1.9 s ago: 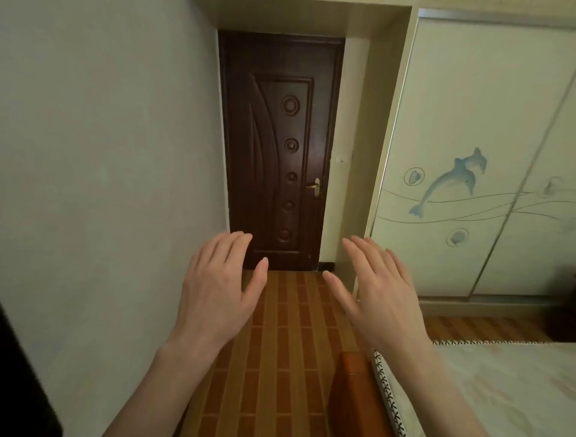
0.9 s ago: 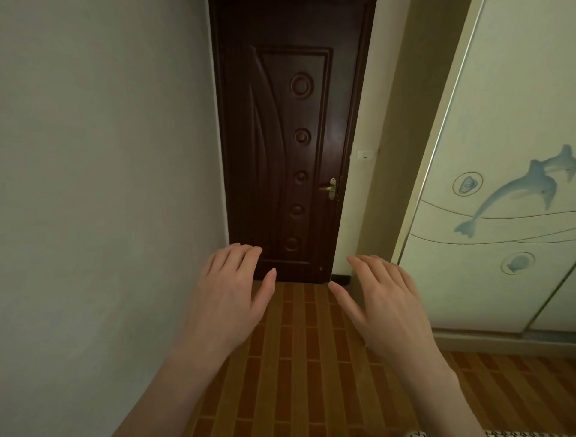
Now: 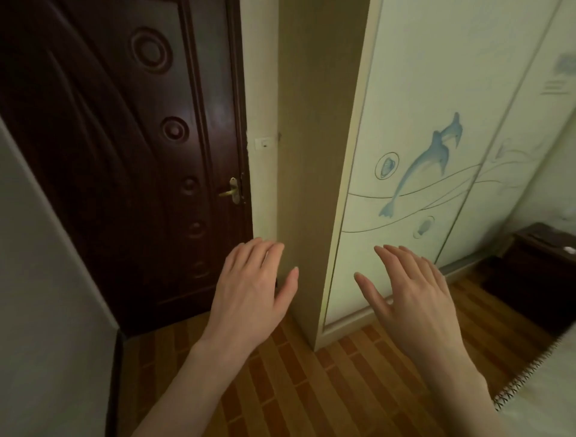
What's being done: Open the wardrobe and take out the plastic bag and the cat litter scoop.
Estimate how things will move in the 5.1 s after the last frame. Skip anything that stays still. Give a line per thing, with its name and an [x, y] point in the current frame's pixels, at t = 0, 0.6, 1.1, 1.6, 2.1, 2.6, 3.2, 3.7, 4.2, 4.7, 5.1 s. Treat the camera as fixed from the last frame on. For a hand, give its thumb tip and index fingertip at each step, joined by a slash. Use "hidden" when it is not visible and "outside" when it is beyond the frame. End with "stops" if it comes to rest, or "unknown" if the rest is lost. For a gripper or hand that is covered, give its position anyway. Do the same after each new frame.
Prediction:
left hand: [293, 270]/[280, 249] [379, 196]/[373, 186] [435, 182]/[431, 175] [482, 163]/[480, 158] [529, 161]/[527, 157] outside/[574, 150] outside [574, 134]/[569, 131] [556, 128]/[549, 124] [546, 119]/[545, 110] [537, 119]/[540, 107]
right hand: [357, 278]/[378, 254] [412, 209]/[431, 202] [466, 196]/[489, 193] [509, 177]/[532, 175] [547, 176]/[569, 175] outside outside outside [568, 131]/[571, 129] [561, 118]/[571, 109] [541, 118]/[550, 107]

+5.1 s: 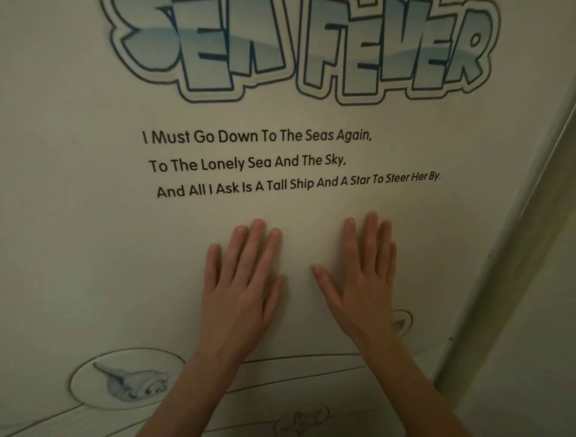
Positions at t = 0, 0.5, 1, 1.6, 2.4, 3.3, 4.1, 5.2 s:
white sliding wardrobe door with Sea Fever print: [284, 297] [266, 297] [207, 304] [91, 324] outside outside outside [187, 255]
left hand: [275, 274]/[266, 230] [253, 272]/[243, 232] [183, 283]/[163, 242] [83, 297]/[43, 253] [142, 305]/[127, 258] [125, 310]/[107, 263] [123, 329]/[93, 277] [356, 317]/[333, 308]
right hand: [319, 264]/[356, 221] [291, 263]/[335, 220] [225, 272]/[270, 229] [185, 295]/[198, 249] [184, 284]/[214, 239] [180, 313]/[209, 263] [202, 325]/[230, 279] [426, 299]/[444, 281]

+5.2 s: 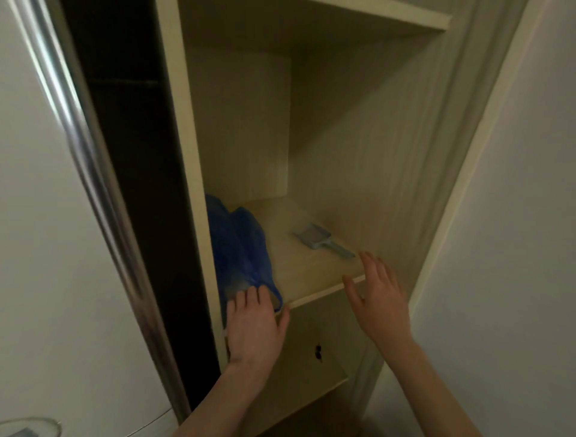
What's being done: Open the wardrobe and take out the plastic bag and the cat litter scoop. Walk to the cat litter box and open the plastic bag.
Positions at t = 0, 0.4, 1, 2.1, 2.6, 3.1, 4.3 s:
blue plastic bag: [240, 250] [240, 250] [243, 251] [200, 376] outside outside hidden
gray-blue slotted litter scoop: [321, 240] [321, 240] [321, 246] [273, 385] outside outside hidden
left hand: [285, 304]/[263, 299] [298, 297]/[280, 288] [284, 308]/[283, 295] outside outside outside unknown
right hand: [348, 275]/[364, 256] [333, 254]/[344, 240] [349, 265]/[345, 259] [301, 400]/[306, 403] outside outside unknown

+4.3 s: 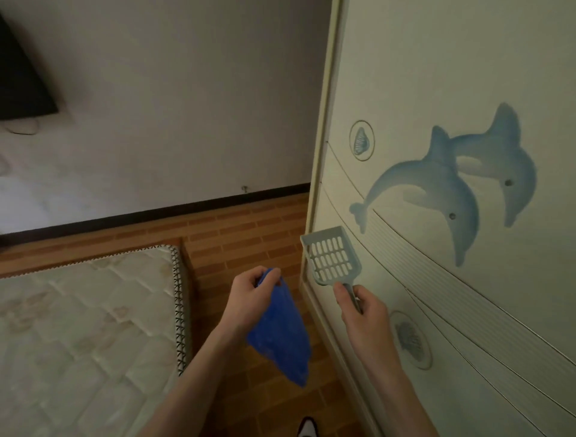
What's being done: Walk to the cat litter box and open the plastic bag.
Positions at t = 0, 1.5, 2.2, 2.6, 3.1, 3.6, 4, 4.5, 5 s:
blue plastic bag: [281, 329] [179, 160] [158, 127] [144, 113] [101, 109] [35, 102] outside outside outside
gray-blue slotted litter scoop: [335, 266] [204, 126] [173, 109] [149, 99] [93, 94] [29, 95] outside outside outside
left hand: [279, 269]/[278, 288] [169, 137]/[175, 144] [145, 120]/[150, 128] [127, 111]/[132, 118] [75, 109]/[82, 119] [8, 111]/[19, 113] outside outside outside
right hand: [337, 285]/[338, 306] [205, 132]/[205, 137] [177, 112]/[177, 117] [155, 105]/[158, 107] [100, 101]/[106, 102] [38, 101]/[44, 106] outside outside outside

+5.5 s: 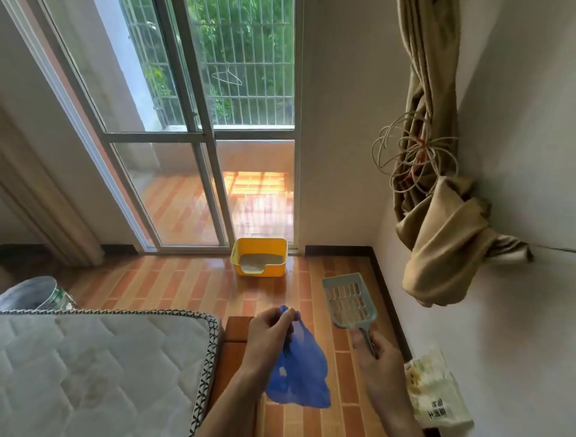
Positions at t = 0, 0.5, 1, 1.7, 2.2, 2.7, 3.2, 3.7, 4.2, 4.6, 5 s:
blue plastic bag: [299, 365] [297, 266] [285, 225] [245, 206] [238, 203] [243, 221] [249, 247] [256, 259] [258, 264] [254, 259] [255, 267]
gray-blue slotted litter scoop: [352, 308] [338, 232] [311, 197] [264, 172] [251, 182] [245, 205] [249, 235] [269, 236] [273, 242] [259, 241] [251, 248]
left hand: [293, 309]/[301, 320] [287, 238]/[292, 244] [274, 207]/[277, 216] [238, 195]/[243, 199] [232, 198]/[238, 204] [243, 219]/[247, 222] [252, 243]/[255, 241] [234, 276]/[237, 275] [235, 271]/[240, 274] [238, 262]/[238, 260] [238, 256]/[236, 255]
right hand: [352, 328]/[348, 337] [339, 242]/[335, 249] [313, 202]/[311, 211] [267, 174]/[267, 183] [254, 184]/[255, 190] [250, 207]/[252, 211] [254, 237]/[255, 240] [272, 239]/[276, 242] [276, 245]/[279, 249] [263, 244]/[266, 247] [254, 250]/[259, 252]

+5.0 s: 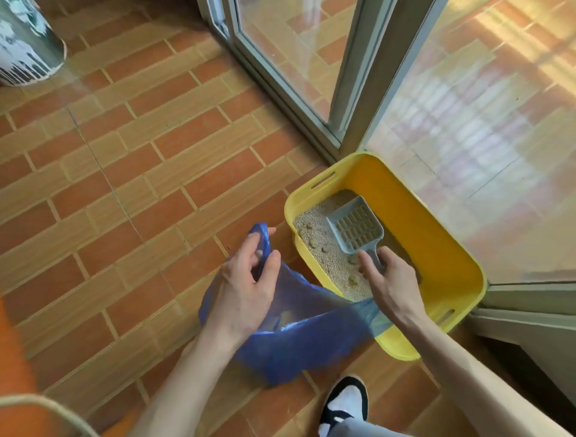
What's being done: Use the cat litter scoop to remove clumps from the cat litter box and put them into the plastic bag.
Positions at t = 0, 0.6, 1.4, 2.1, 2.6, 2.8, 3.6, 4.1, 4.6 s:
blue plastic bag: [292, 329] [289, 306] [295, 309] [293, 314] [294, 316] [294, 316] [282, 332] [263, 340] [239, 338]
gray-blue slotted litter scoop: [358, 232] [336, 250] [333, 250] [332, 250] [342, 242] [342, 241] [285, 295] [261, 298] [215, 304]
small cat litter clump: hidden [307, 255] [313, 258] [313, 262] [322, 254] [324, 254] [265, 321] hidden hidden
left hand: [273, 250]/[277, 232] [283, 214]/[287, 221] [285, 231]/[292, 232] [279, 233]/[288, 236] [278, 228]/[287, 232] [279, 227]/[288, 231] [265, 228]/[274, 230] [249, 237]/[253, 242] [251, 243]/[253, 243]
right hand: [360, 251]/[369, 268] [340, 258]/[351, 265] [339, 261]/[351, 275] [339, 259]/[341, 276] [345, 254]/[344, 269] [347, 253]/[344, 268] [297, 304]/[323, 307] [276, 303]/[285, 303] [210, 306]/[233, 305]

